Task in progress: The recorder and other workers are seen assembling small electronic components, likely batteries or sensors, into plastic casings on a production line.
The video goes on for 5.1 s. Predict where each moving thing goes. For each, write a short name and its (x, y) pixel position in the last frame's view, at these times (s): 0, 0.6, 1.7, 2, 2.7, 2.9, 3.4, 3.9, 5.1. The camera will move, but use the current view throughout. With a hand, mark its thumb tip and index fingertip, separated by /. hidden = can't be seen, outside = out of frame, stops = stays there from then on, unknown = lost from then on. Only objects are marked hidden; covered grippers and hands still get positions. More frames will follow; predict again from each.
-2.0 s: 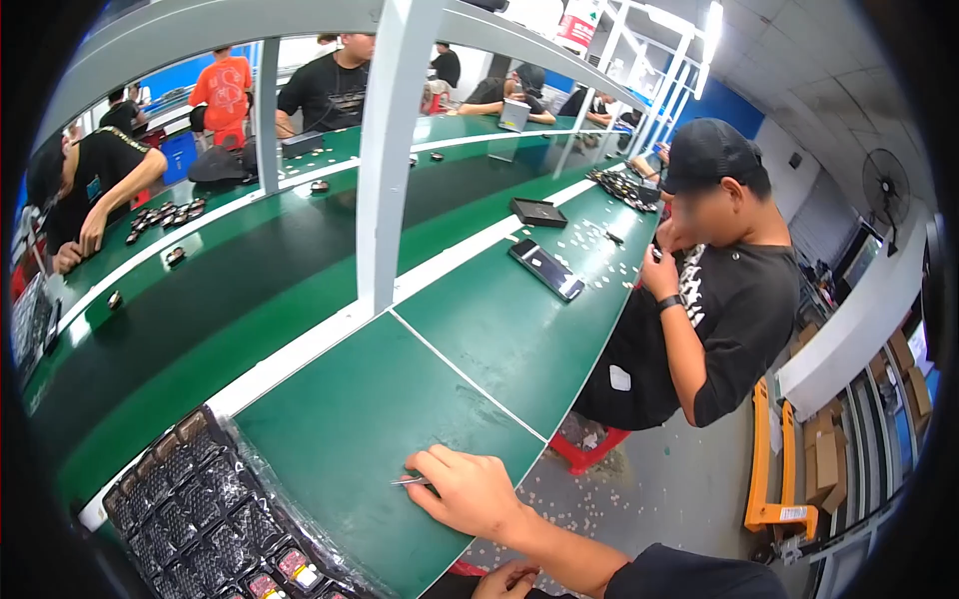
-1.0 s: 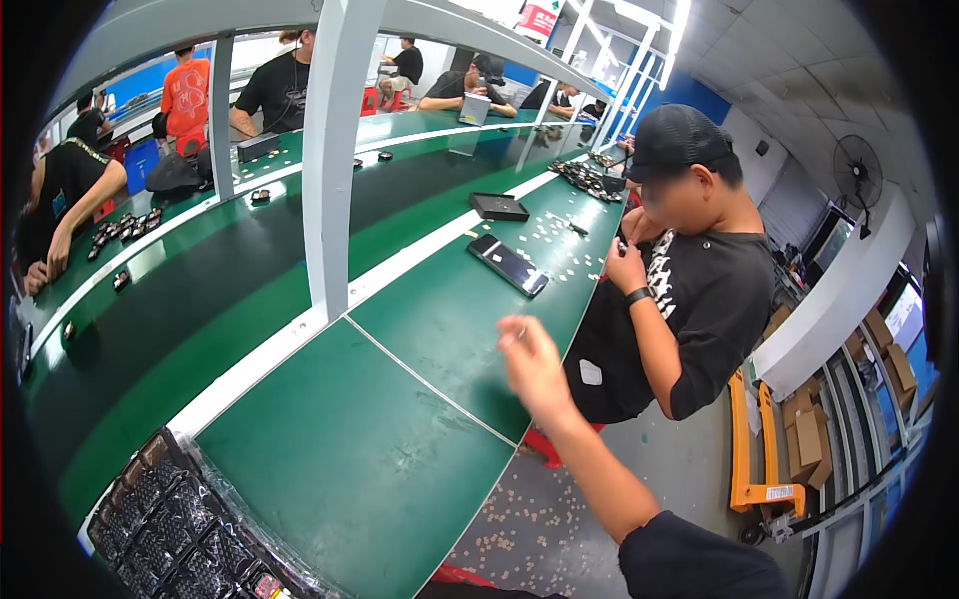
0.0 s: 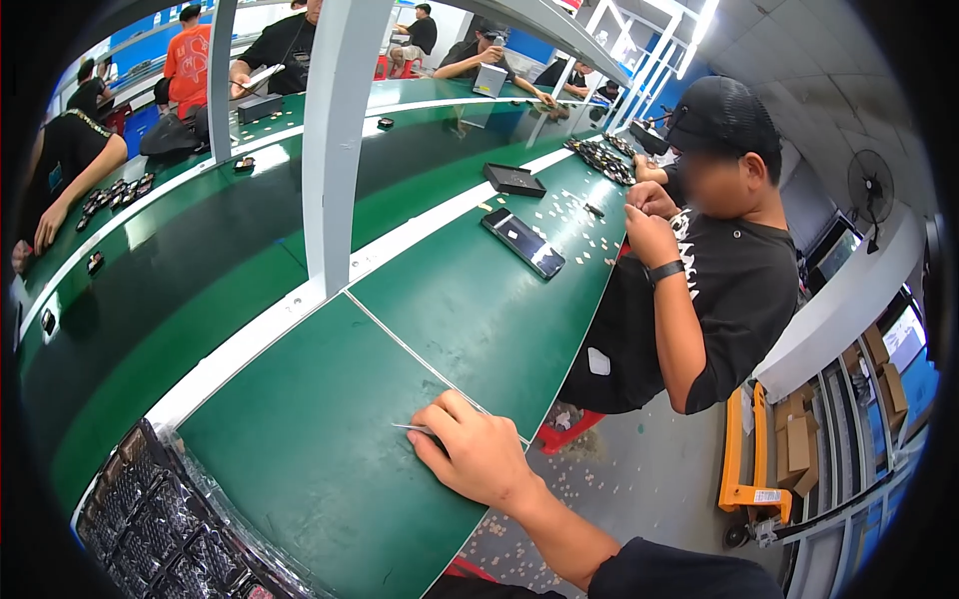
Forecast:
metal tweezers: (418, 428) (423, 428) (371, 488) (356, 505) (348, 509) (350, 510) (359, 511) (367, 503) (351, 514)
right hand: (418, 434)/(425, 429) (418, 431)/(428, 428) (482, 386)/(461, 367) (356, 516)/(353, 501) (349, 513)/(349, 499) (350, 514)/(350, 501) (355, 515)/(360, 502) (359, 508)/(359, 494) (355, 515)/(356, 502)

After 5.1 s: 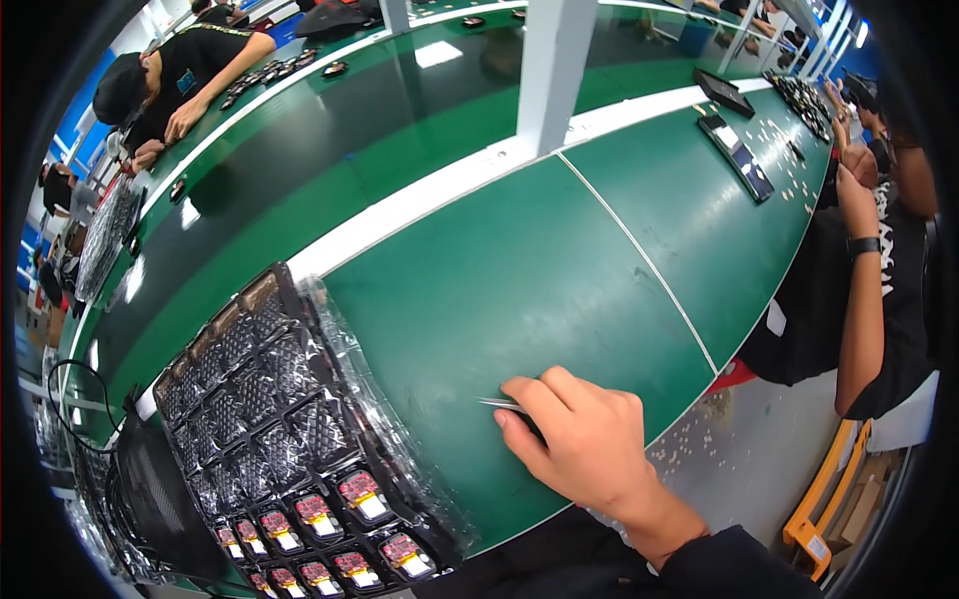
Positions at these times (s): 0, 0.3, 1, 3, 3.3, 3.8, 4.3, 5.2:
metal tweezers: (509, 406) (497, 409) (545, 398) hidden hidden (626, 533) (664, 501) (632, 513)
black casing with red circuit board: hidden hidden hidden (612, 294) (634, 349) (585, 489) (576, 542) (578, 561)
left hand: outside outside outside (632, 544)/(621, 547) (616, 550)/(626, 536) (575, 525)/(560, 465) outside/(537, 520) outside/(530, 527)
right hand: (513, 409)/(522, 393) (509, 417)/(520, 401) (506, 421)/(502, 371) (610, 321)/(631, 255) (619, 383)/(663, 327) (573, 520)/(609, 492) outside/(616, 505) (604, 533)/(612, 530)

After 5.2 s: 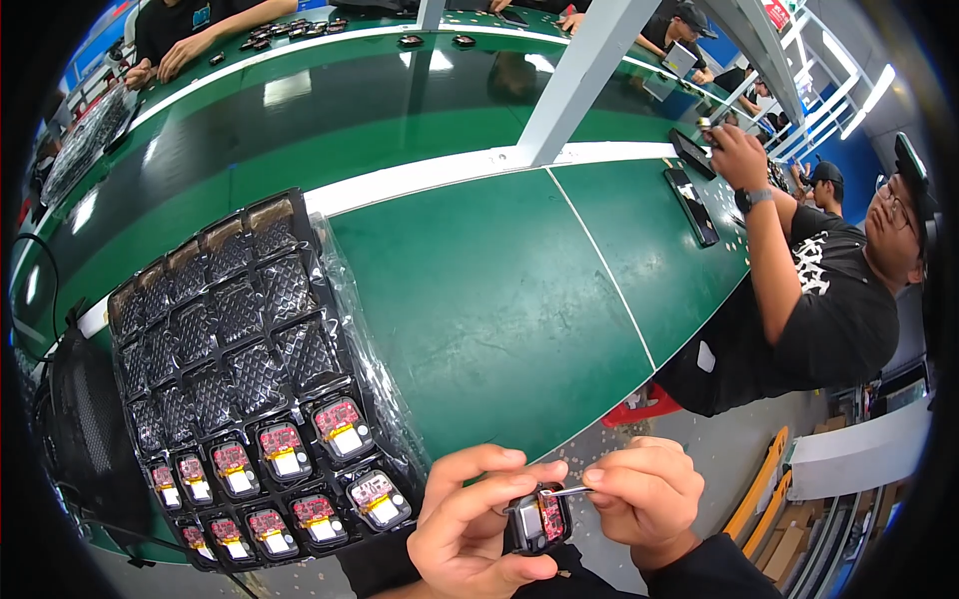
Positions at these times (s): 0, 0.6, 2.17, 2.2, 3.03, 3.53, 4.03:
metal tweezers: (577, 490) (563, 490) (536, 403) (517, 407) (495, 405) stops
black casing with red circuit board: (539, 520) (529, 521) (154, 412) (149, 414) (146, 428) stops
pile of casings with circuit boards: hidden hidden (624, 237) (624, 237) (616, 238) (571, 227) (500, 233)
left hand: (539, 575)/(507, 469) (528, 574)/(499, 464) (164, 449)/(157, 421) (158, 455)/(154, 424) (518, 569)/(533, 565) (506, 540)/(520, 534) (506, 538)/(517, 532)
right hand: (568, 486)/(583, 472) (570, 481)/(571, 474) (530, 419)/(532, 400) (521, 421)/(521, 401) (619, 293)/(665, 231) (558, 289)/(581, 199) (495, 280)/(517, 196)

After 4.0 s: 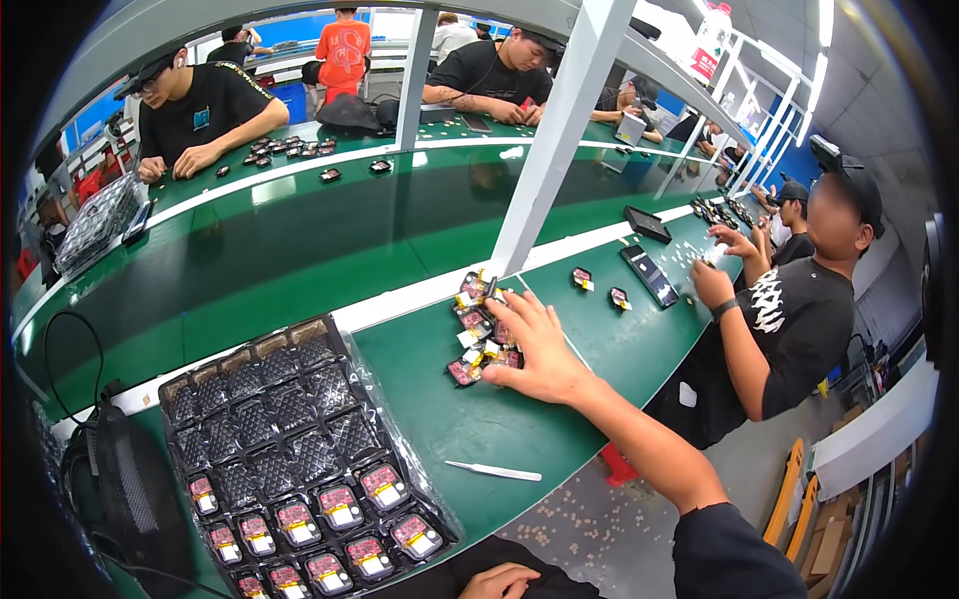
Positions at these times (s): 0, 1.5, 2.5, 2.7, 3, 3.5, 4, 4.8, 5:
metal tweezers: (496, 470) (496, 470) (496, 470) (496, 470) (495, 462) (495, 436) (497, 446) (500, 462) (496, 464)
pile of casings with circuit boards: (487, 332) (500, 330) (506, 329) (518, 330) stops
left hand: (525, 582)/(534, 575) (525, 582)/(533, 575) (525, 580)/(536, 573) (524, 583)/(533, 575) (530, 580)/(539, 573) (520, 587)/(534, 581) (543, 582)/(555, 573) (549, 585)/(564, 581) (553, 583)/(566, 578)
right hand: (487, 371)/(498, 301) (593, 305)/(611, 283) (521, 310)/(530, 288) (508, 389)/(517, 356) (483, 475)/(485, 455) (495, 451)/(497, 448) (509, 442)/(512, 442) (494, 460)/(501, 456) (493, 464)/(501, 461)

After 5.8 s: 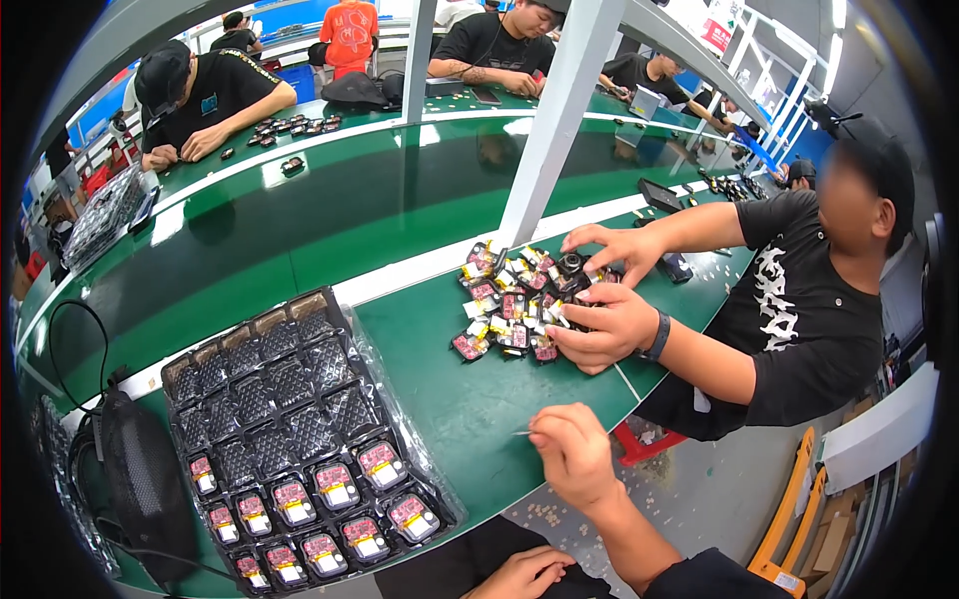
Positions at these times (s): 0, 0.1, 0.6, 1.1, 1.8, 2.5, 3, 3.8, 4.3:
metal tweezers: (532, 433) (557, 414) (567, 391) (572, 402) (560, 444) hidden hidden (546, 558) (522, 562)
black casing with red circuit board: (544, 347) (544, 347) (544, 347) (544, 347) (552, 409) (564, 555) (548, 549) (464, 564) (441, 560)
left hand: (560, 565)/(571, 563) (559, 566)/(571, 563) (559, 566)/(570, 563) (558, 564)/(567, 562) (553, 564)/(563, 562) (532, 579)/(510, 535) (518, 574)/(478, 543) (500, 591)/(485, 557) (485, 582)/(467, 551)
right hand: (531, 434)/(537, 426) (553, 418)/(559, 411) (567, 399)/(571, 391) (550, 398)/(566, 372) (532, 439)/(552, 419) (522, 575)/(547, 569) (545, 572)/(539, 538) (560, 554)/(534, 540) (535, 558)/(518, 547)

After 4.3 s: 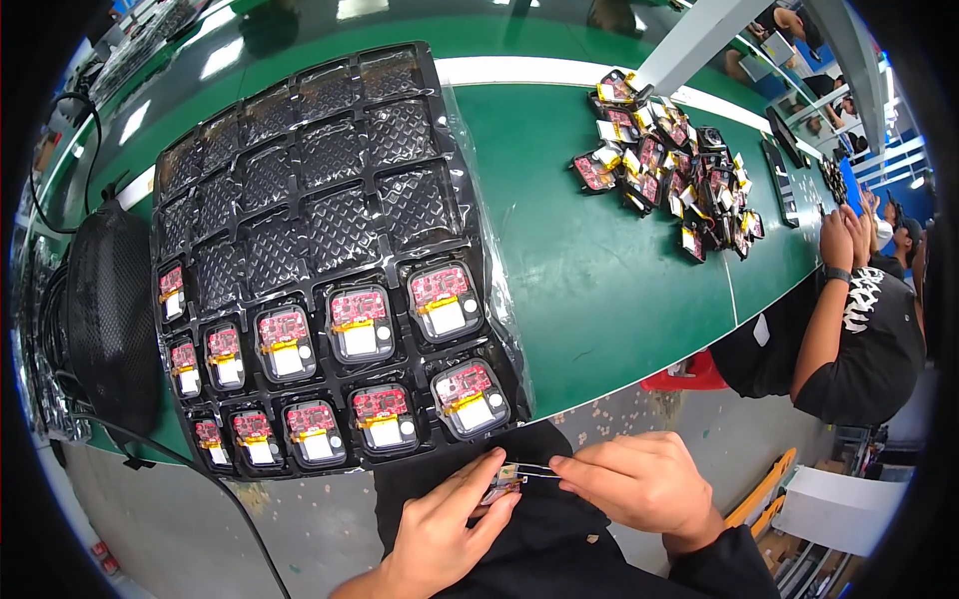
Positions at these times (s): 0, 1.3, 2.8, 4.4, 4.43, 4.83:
metal tweezers: (545, 472) (539, 463) stops
right hand: (576, 479)/(563, 461) (575, 472)/(555, 450) (560, 470)/(554, 451) (556, 462)/(555, 441) stops

